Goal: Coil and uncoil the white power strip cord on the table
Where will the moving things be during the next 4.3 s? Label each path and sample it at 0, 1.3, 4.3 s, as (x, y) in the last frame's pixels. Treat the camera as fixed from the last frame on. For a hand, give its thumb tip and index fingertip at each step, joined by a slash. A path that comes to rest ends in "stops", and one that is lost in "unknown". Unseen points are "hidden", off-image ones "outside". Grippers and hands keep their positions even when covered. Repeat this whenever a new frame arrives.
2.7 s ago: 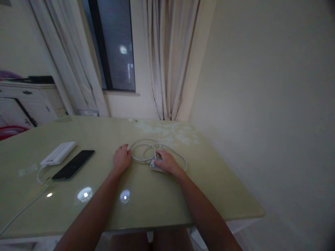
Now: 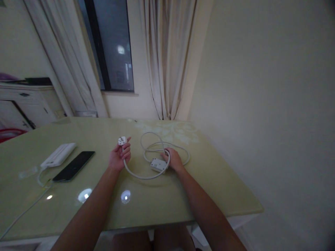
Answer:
white power strip with cord: (159, 165) (160, 162) (95, 127)
left hand: (122, 143)/(128, 136) (137, 145)/(137, 138) (73, 121)/(66, 117)
right hand: (162, 153)/(163, 152) (167, 154)/(167, 140) (238, 71)/(229, 80)

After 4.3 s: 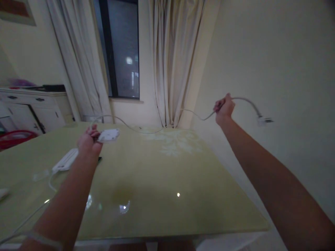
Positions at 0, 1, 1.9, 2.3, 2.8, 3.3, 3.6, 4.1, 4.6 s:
white power strip with cord: (108, 135) (135, 174) (135, 176) (130, 174) (140, 172) (134, 175) (130, 172) (144, 168) (134, 175)
left hand: (87, 128)/(82, 125) (129, 164)/(128, 152) (134, 158)/(131, 147) (153, 163)/(153, 160) (140, 159)/(141, 164) (113, 151)/(116, 154) (149, 159)/(150, 158) (147, 160)/(147, 152) (157, 154)/(157, 159)
right hand: (239, 89)/(230, 97) (205, 130)/(200, 135) (185, 139)/(187, 143) (167, 155)/(170, 159) (154, 163)/(157, 166) (161, 161)/(161, 166) (169, 156)/(166, 163) (168, 157)/(161, 162) (169, 157)/(167, 153)

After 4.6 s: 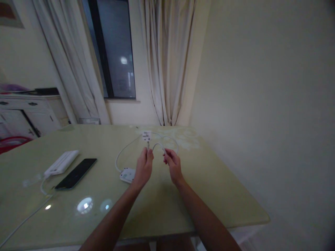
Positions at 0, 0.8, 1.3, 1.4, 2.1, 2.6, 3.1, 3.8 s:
white power strip with cord: (128, 175) (128, 175) (132, 161) (132, 161) (123, 174) (124, 174) stops
left hand: (152, 151)/(152, 157) (150, 153)/(153, 156) (132, 151)/(135, 148) (132, 150)/(136, 147) (138, 151)/(142, 150) (140, 150)/(148, 150) (145, 154)/(149, 155) (145, 157)/(147, 156)
right hand: (165, 155)/(163, 150) (155, 164)/(156, 156) (147, 173)/(149, 172) (146, 174)/(148, 173) (147, 173)/(147, 175) (146, 173)/(148, 176) (163, 158)/(161, 167) (152, 174)/(152, 176)

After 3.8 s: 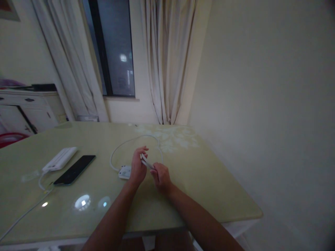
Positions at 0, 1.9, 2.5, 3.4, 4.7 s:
right hand: (151, 171)/(151, 173) (151, 167)/(156, 171) (160, 162)/(158, 166) (177, 147)/(175, 156) (172, 147)/(170, 158)

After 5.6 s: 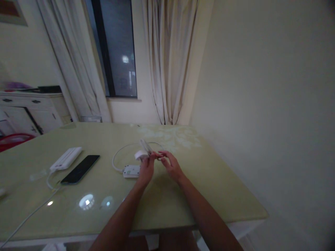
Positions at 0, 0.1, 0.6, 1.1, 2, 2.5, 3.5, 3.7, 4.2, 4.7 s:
left hand: (155, 154)/(159, 156) (146, 150)/(150, 153) (145, 149)/(149, 150) (146, 149)/(149, 153) (163, 162)/(164, 164) (169, 168)/(169, 162) (168, 164)/(168, 172) (160, 158)/(165, 165) (153, 153)/(158, 155) (146, 150)/(150, 151)
right hand: (161, 158)/(159, 152) (155, 164)/(154, 161) (155, 165)/(158, 173) (151, 168)/(151, 169) (165, 153)/(163, 163) (173, 148)/(169, 153) (168, 150)/(163, 157) (162, 155)/(158, 160) (155, 163)/(151, 163) (153, 167)/(153, 168)

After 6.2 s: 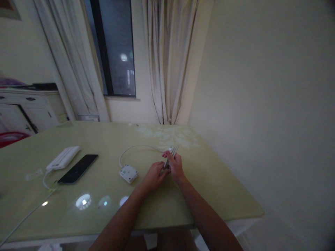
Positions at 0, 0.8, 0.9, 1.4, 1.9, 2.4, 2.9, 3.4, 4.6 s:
left hand: (170, 171)/(170, 171) (171, 172)/(172, 174) (171, 172)/(172, 175) (170, 169)/(170, 176) (150, 153)/(152, 161) (141, 149)/(151, 154) (150, 153)/(142, 145) unknown
right hand: (167, 151)/(164, 157) (166, 152)/(161, 157) (166, 152)/(160, 159) (167, 151)/(160, 157) (151, 170)/(152, 171) (159, 158)/(158, 164) (178, 147)/(176, 157) (181, 148)/(180, 158) (173, 151)/(169, 161)

